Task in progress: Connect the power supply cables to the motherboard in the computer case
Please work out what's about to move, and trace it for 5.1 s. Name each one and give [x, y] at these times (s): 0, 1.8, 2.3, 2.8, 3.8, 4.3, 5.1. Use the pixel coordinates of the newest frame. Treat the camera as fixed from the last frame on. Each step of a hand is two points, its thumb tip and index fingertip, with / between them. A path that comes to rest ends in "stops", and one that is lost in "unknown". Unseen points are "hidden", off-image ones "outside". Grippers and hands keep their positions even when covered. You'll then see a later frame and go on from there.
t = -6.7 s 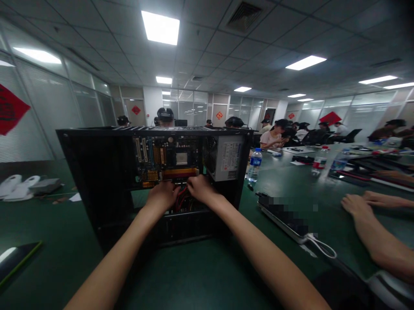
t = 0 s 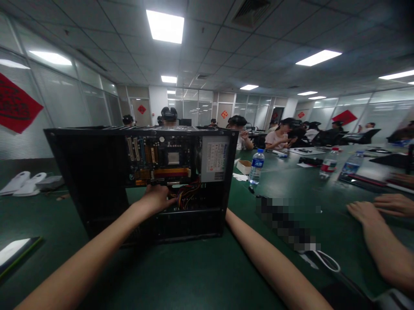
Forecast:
multicolored power supply cable bundle: [181, 195] [165, 163] [161, 227] [165, 181] [179, 194] [176, 196] [174, 190]
left hand: [178, 197]/[171, 201] [172, 163]/[171, 163] [141, 235]/[176, 199] [170, 186]/[178, 179] [177, 197]/[176, 205] [171, 189]/[165, 191] [168, 183]/[172, 176]

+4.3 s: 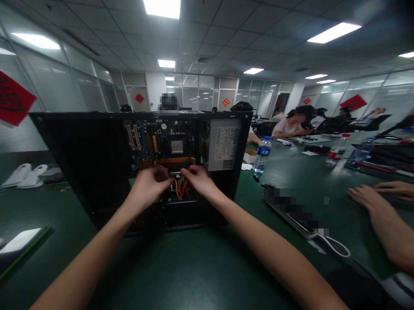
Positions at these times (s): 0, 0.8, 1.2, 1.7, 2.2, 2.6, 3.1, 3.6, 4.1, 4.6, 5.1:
left hand: [175, 179]/[169, 181] [172, 173]/[176, 165] [172, 174]/[176, 166] [172, 176]/[175, 166] [171, 178]/[175, 174] [171, 178]/[175, 177] [170, 178]/[174, 177] [170, 177]/[171, 178] [171, 177]/[172, 178] [174, 178]/[173, 182] [174, 174]/[171, 178]
right hand: [181, 169]/[183, 176] [180, 164]/[181, 175] [178, 168]/[180, 179] [188, 173]/[174, 166] [188, 177]/[183, 175] [190, 179]/[188, 179] [190, 180]/[188, 180] [187, 176]/[184, 176] [181, 176]/[182, 174] stops

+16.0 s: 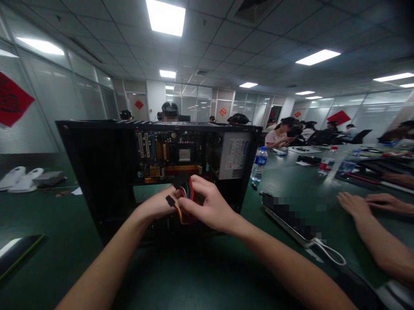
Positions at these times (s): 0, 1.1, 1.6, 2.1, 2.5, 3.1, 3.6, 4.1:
multicolored power supply cable bundle: [185, 201] [181, 192] [181, 196] [186, 194] [188, 194] [190, 197] [185, 193] [184, 194]
left hand: [198, 199]/[201, 193] [177, 185]/[176, 192] [178, 185]/[180, 190] [181, 184]/[180, 189] [181, 184]/[181, 188] [183, 189]/[184, 195] [180, 184]/[179, 195] [177, 187]/[176, 192]
right hand: [179, 200]/[179, 199] [185, 179]/[190, 187] [184, 186]/[188, 187] [188, 181]/[192, 183] [193, 179]/[196, 182] [194, 184]/[199, 187] [193, 185]/[190, 181] [197, 189]/[187, 185]

